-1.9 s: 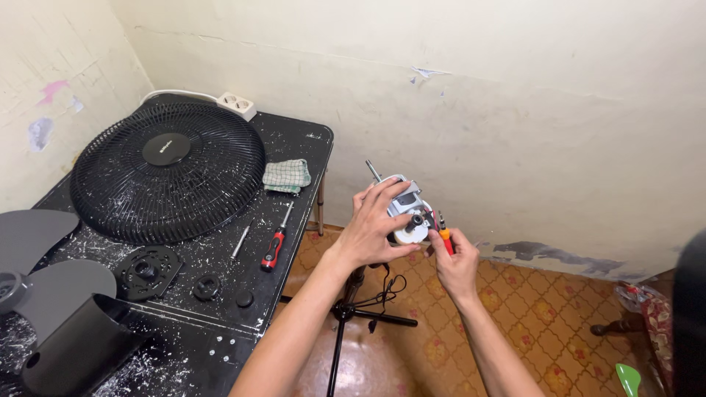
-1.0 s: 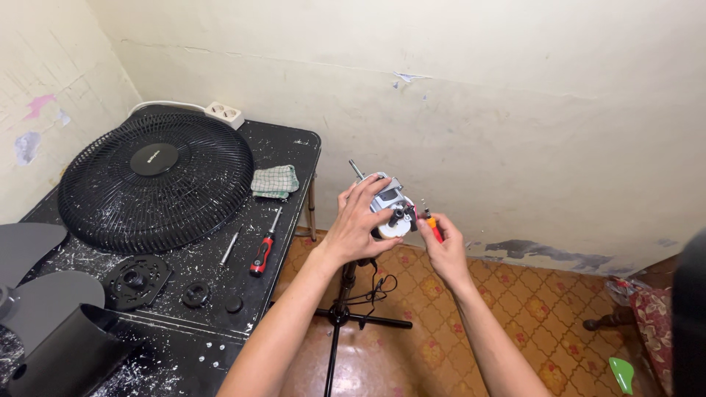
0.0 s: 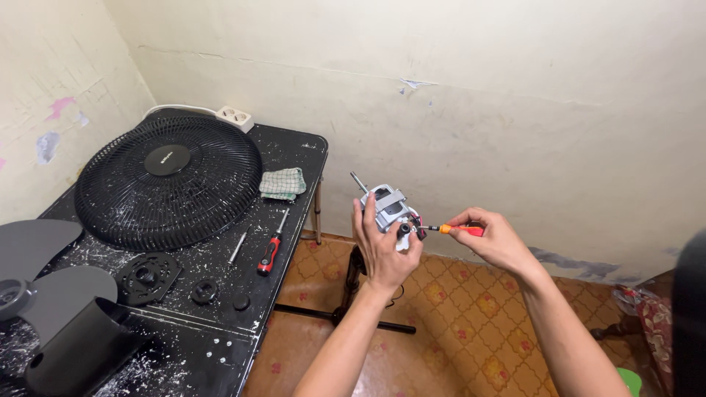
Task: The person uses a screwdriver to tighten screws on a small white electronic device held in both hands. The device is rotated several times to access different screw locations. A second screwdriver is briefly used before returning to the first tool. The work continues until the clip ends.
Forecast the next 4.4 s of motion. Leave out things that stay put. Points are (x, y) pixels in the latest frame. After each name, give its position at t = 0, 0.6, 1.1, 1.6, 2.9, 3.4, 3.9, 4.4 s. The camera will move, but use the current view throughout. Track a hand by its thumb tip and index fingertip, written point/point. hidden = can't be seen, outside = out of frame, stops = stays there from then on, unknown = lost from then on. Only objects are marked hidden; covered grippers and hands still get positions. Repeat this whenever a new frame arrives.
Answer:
red and orange screwdriver: (450, 229) (447, 228) (436, 214) (423, 217) hidden (425, 211) (435, 205) (426, 213)
right hand: (453, 232)/(451, 229) (449, 230)/(450, 227) (439, 183)/(434, 178) (432, 191)/(432, 191) (441, 174)/(439, 202) (441, 177)/(427, 174) (433, 184)/(422, 173) (428, 184)/(449, 208)

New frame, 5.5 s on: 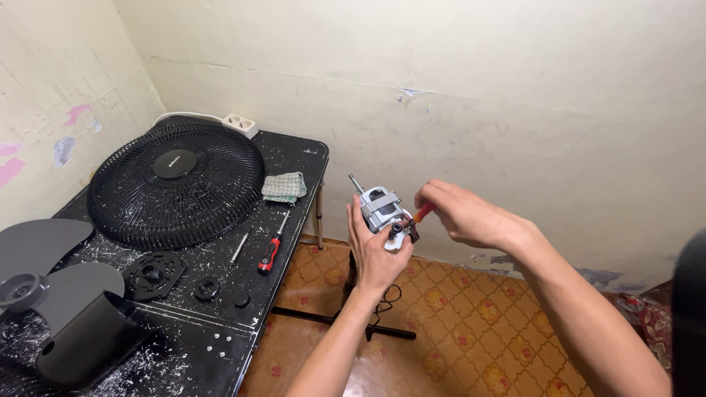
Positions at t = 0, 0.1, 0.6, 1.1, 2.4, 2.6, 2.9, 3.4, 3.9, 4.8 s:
red and orange screwdriver: (420, 215) (418, 212) (426, 211) (423, 209) (412, 224) (432, 219) (434, 250) (418, 268) (421, 271) (426, 281)
small black capacitor with wires: (414, 234) (414, 235) (410, 233) (411, 233) (408, 233) (408, 233) (406, 233) (404, 238) (404, 242) (401, 255)
left hand: (407, 240)/(402, 225) (407, 235)/(402, 220) (404, 236)/(398, 222) (406, 234)/(399, 223) (404, 237)/(390, 224) (404, 237)/(389, 227) (400, 241)/(387, 224) (393, 250)/(391, 216) (397, 252)/(399, 215) (394, 260)/(401, 219)
right hand: (438, 213)/(421, 206) (426, 216)/(414, 210) (441, 201)/(433, 186) (434, 199)/(430, 180) (404, 232)/(408, 226) (419, 225)/(423, 223) (420, 250)/(414, 231) (408, 257)/(407, 239) (412, 261)/(414, 242) (407, 273)/(408, 261)

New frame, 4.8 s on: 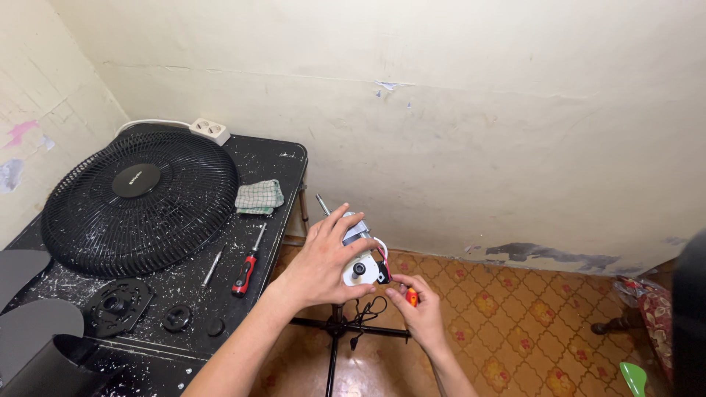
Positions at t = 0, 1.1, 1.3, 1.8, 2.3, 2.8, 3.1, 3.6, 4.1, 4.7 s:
red and orange screwdriver: (411, 300) (418, 310) (410, 293) (400, 294) (403, 296) (404, 296) (411, 297) (421, 298) (431, 300) (420, 262)
small black capacitor with wires: (383, 272) (396, 261) (386, 263) stops
left hand: (371, 290)/(375, 243) (377, 294)/(381, 250) (375, 297)/(377, 248) (371, 295)/(372, 267) stops
right hand: (390, 292)/(391, 278) (405, 270)/(400, 273) (390, 277)/(393, 266) (386, 279)/(392, 267) (386, 283)/(393, 266) (385, 279)/(391, 264) (386, 280)/(392, 265) (385, 280)/(391, 265) (417, 277)/(415, 262) (397, 258)/(396, 256)

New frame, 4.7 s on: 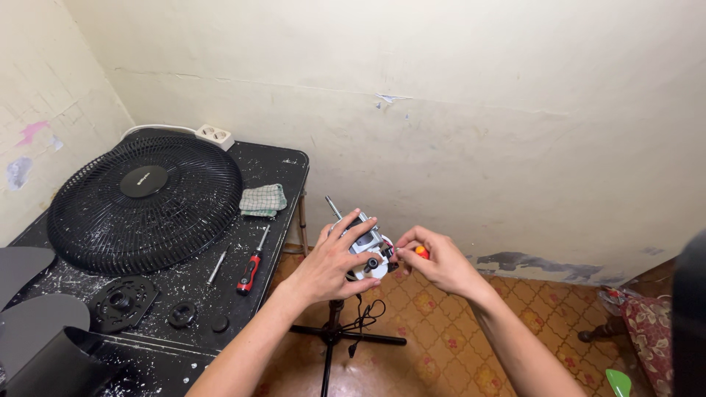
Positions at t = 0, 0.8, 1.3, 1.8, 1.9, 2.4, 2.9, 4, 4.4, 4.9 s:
red and orange screwdriver: (421, 255) (398, 252) (404, 258) (409, 263) (409, 261) hidden hidden hidden hidden hidden
right hand: (401, 251)/(399, 249) (388, 259)/(387, 251) (389, 263)/(387, 256) (389, 258)/(390, 252) (390, 257)/(391, 251) (390, 263)/(389, 254) (391, 267)/(391, 257) (387, 258)/(386, 254) stops

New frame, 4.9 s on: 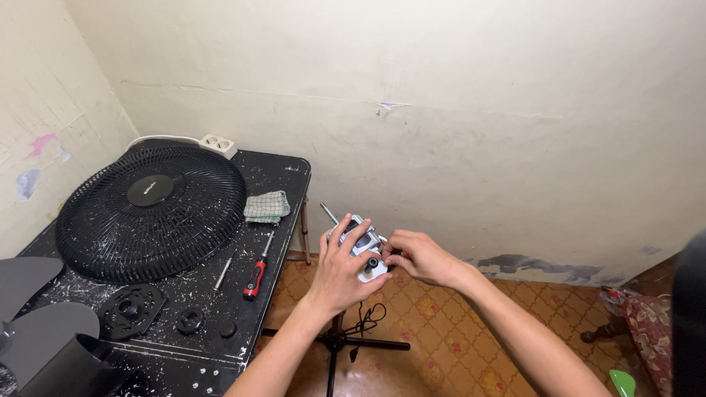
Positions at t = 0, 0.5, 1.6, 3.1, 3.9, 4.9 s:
red and orange screwdriver: hidden hidden (416, 285) (411, 260) (416, 259) (418, 263)
left hand: (386, 277)/(377, 259) (387, 267)/(378, 259) (382, 267)/(375, 260) (373, 261)/(371, 253) (374, 260)/(375, 242) (365, 285)/(379, 238)
right hand: (386, 262)/(388, 256) (386, 261)/(389, 257) (386, 257)/(389, 261) (386, 267)/(378, 241) (388, 258)/(382, 239) (394, 263)/(383, 252)

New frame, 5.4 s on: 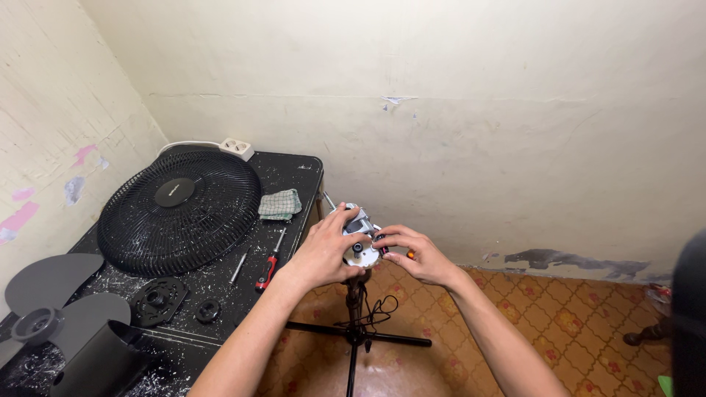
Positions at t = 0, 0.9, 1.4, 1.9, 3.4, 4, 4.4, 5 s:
left hand: (360, 272)/(368, 239) (364, 255)/(360, 251) (376, 249)/(369, 243) (359, 210)/(362, 203) (367, 250)/(369, 243) (364, 249)/(368, 247) (364, 252)/(367, 247) (364, 256)/(367, 248)
right hand: (387, 256)/(376, 246) (384, 258)/(372, 251) (384, 255)/(378, 238) (382, 257)/(373, 231) (383, 259)/(375, 240) stops

